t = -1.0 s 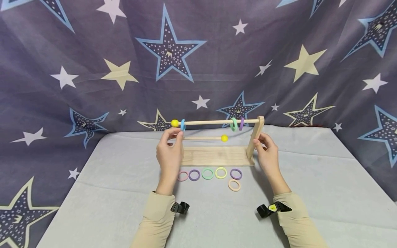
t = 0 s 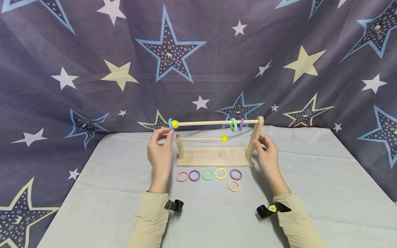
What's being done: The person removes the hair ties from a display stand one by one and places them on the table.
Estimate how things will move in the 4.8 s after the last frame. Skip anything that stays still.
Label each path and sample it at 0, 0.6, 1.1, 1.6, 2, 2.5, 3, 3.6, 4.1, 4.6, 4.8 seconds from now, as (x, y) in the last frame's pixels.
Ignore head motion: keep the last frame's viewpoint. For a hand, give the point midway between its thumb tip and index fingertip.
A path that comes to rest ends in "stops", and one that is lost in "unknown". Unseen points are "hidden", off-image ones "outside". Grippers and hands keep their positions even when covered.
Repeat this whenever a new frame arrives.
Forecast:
blue hair tie: (171, 124) (170, 127) (176, 133) (187, 141) (198, 152) (209, 163) (221, 172) (224, 178) (222, 182) stops
left hand: (167, 130) (168, 133) (173, 138) (181, 147) (191, 157) (201, 168) (212, 175) (215, 178) (213, 184) stops

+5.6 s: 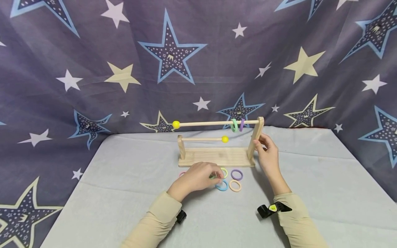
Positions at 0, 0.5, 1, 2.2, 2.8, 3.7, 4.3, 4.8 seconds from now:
mint green hair tie: (234, 125) (234, 125) (234, 125) (234, 125) (235, 125) (234, 125) (230, 124) (226, 124)
left hand: (218, 180) (222, 168) (223, 153) (228, 132) (231, 131) (230, 131) (227, 131) (222, 130)

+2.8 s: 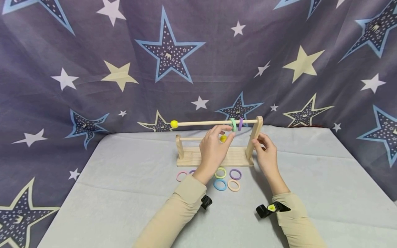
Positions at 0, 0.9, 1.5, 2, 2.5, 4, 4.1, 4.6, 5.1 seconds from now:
mint green hair tie: (234, 125) (233, 124) (229, 124) (224, 124) (223, 124) (203, 126) (202, 126) (193, 125) (185, 125)
left hand: (229, 131) (228, 131) (225, 130) (221, 130) (216, 131) (196, 133) (195, 133) (187, 132) (181, 132)

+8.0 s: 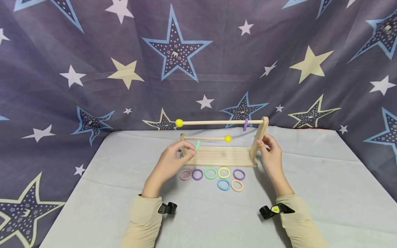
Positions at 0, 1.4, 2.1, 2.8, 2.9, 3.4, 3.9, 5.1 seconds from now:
mint green hair tie: (198, 145) (210, 172) (211, 178) (210, 184) stops
left hand: (191, 151) (202, 176) (203, 180) (204, 186) (205, 185) (206, 182) (212, 173) (213, 152)

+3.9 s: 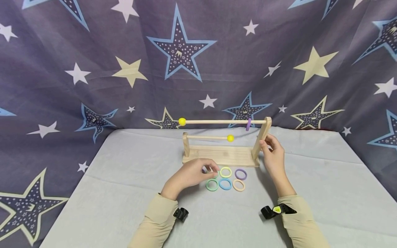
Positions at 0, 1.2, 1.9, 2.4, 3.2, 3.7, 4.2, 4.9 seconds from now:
left hand: (214, 172) (216, 151) (224, 144) (232, 135) (240, 129) (245, 129) stops

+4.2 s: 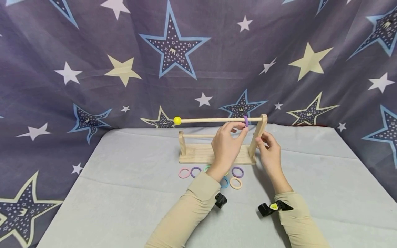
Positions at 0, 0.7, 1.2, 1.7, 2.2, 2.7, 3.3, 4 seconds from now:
purple hair tie: (246, 121) (244, 121) (239, 122) (232, 121) (223, 121) (214, 121) (204, 122) (195, 122)
left hand: (242, 126) (241, 127) (235, 128) (227, 127) (218, 126) (209, 127) (200, 127) (190, 129)

